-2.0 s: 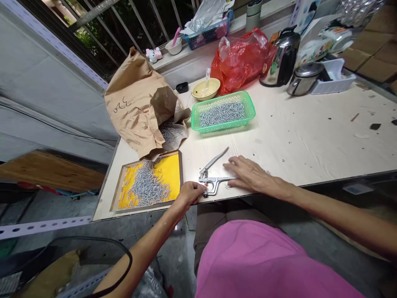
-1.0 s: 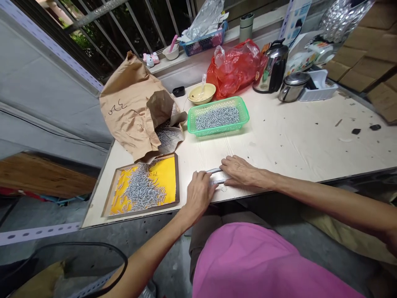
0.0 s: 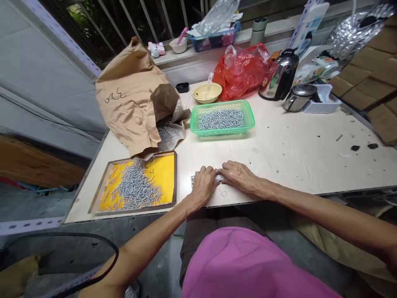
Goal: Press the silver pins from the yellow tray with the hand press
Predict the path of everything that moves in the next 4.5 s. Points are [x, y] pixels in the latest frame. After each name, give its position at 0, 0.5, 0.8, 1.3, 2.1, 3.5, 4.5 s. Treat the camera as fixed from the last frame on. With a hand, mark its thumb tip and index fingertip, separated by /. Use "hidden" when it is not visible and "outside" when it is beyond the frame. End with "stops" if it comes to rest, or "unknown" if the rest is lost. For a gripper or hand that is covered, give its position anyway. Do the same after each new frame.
metal hand press pliers: [218, 176] [204, 182] [204, 185] [204, 187] [207, 188] [206, 185] [216, 181]
left hand: [218, 181]/[218, 174] [232, 198]/[232, 185] [230, 200]/[230, 189] [220, 210]/[220, 207] [149, 183]/[151, 186] [203, 194]/[195, 202] [219, 189]/[219, 172]
right hand: [222, 180]/[221, 175] [218, 162]/[218, 162] [200, 190]/[200, 192] [186, 192]/[188, 195] [225, 189]/[221, 186] [224, 194]/[216, 166] [222, 192]/[219, 175]

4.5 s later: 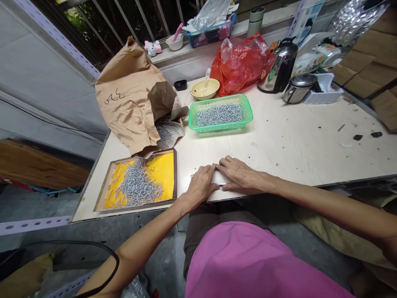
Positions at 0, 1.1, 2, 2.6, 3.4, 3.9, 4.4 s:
metal hand press pliers: [216, 177] [207, 173] [207, 182] stops
small silver pin: hidden hidden hidden hidden [190, 183] [197, 190] [199, 194]
left hand: [218, 185]/[218, 168] [221, 183]/[220, 171] [236, 198]/[233, 184] [149, 183]/[152, 186] [188, 183]/[187, 187] [201, 186]/[197, 192] [204, 192]/[197, 199]
right hand: [222, 187]/[218, 170] [222, 173]/[219, 163] [193, 191]/[196, 192] [215, 129]/[216, 123] [220, 184]/[217, 182] [222, 181]/[219, 182] [224, 182]/[222, 185]

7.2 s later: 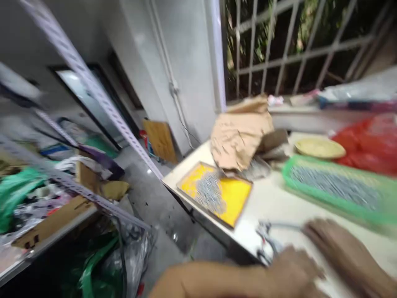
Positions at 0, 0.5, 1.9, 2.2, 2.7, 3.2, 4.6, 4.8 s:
metal hand press pliers: [270, 240] [272, 234] [274, 235] [277, 232] [279, 231] [277, 236] [300, 241] [299, 236]
small silver pin: hidden hidden hidden [266, 226] [264, 229] [262, 238] hidden hidden
left hand: outside/[324, 286] outside/[325, 295] [243, 197]/[244, 198] [266, 225]/[264, 227] [267, 230]/[260, 234] [265, 240]/[257, 243] [294, 252]/[303, 233] [298, 250]/[301, 232]
right hand: [309, 225]/[309, 229] [263, 232]/[265, 236] [308, 260]/[302, 249] [307, 255]/[298, 245] [311, 255]/[302, 249] [309, 263]/[302, 248] [308, 263]/[310, 240] [311, 254]/[311, 240]

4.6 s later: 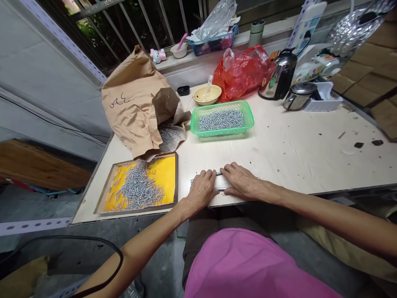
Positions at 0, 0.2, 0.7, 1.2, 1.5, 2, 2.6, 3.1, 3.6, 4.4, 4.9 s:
metal hand press pliers: [218, 180] [217, 177] [214, 172] [203, 182] [203, 185] [202, 186] [201, 188] [201, 188] [202, 187] [205, 182] [206, 182]
left hand: [218, 190]/[217, 173] [219, 187]/[217, 173] [217, 177]/[214, 168] [235, 193]/[231, 180] [233, 196]/[231, 182] unknown
right hand: [225, 190]/[222, 175] [225, 183]/[223, 174] [221, 174]/[219, 167] [214, 158]/[216, 158] [196, 192]/[198, 193] [182, 186]/[176, 188] [228, 163]/[224, 152] [226, 181]/[223, 175] [224, 189]/[218, 186] [224, 182]/[219, 182] [225, 182]/[220, 183]

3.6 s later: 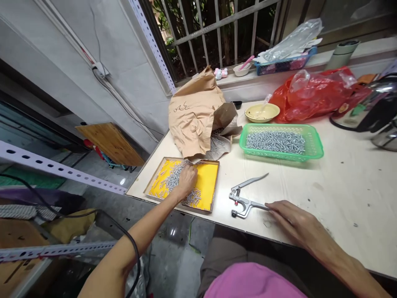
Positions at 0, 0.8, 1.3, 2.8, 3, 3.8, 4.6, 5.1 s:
metal hand press pliers: [246, 202] [248, 198] [249, 199] [250, 201] [260, 197] [264, 190] [246, 197] [244, 205]
left hand: [195, 175]/[197, 176] [240, 203]/[238, 206] [243, 207]/[237, 211] [240, 204]/[237, 205] [257, 208]/[258, 194] [263, 193]/[261, 192] [294, 231]/[287, 211] [289, 234]/[283, 217]
right hand: [275, 215]/[267, 209] [272, 207]/[265, 204] [274, 207]/[266, 205] [268, 208]/[269, 199] [267, 207]/[265, 195] [268, 191]/[270, 191] [258, 180]/[259, 180] [233, 206]/[234, 209]

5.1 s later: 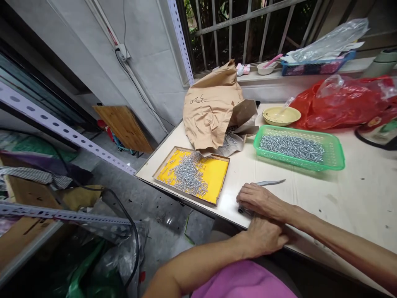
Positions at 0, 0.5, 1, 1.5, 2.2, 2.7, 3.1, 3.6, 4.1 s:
metal hand press pliers: [249, 203] [256, 199] [256, 199] [259, 195] [260, 198] [265, 199] [265, 200] [268, 207] [262, 206]
small silver pin: hidden hidden hidden hidden [241, 193] [252, 204] [251, 207] [253, 214] [252, 214]
left hand: [291, 237]/[288, 220] [207, 166]/[209, 167] [200, 162]/[199, 162] [216, 161]/[215, 161] [244, 190]/[239, 189] [256, 203]/[251, 206] [254, 207]/[251, 211] [257, 214]/[251, 217] [257, 214]/[251, 218]
right hand: [240, 201]/[240, 204] [327, 219]/[317, 205] [338, 134]/[331, 126] [278, 210]/[275, 207] [286, 210]/[276, 207] [293, 214]/[280, 206] [295, 215]/[280, 207] [286, 218]/[282, 202] [275, 213]/[267, 184]

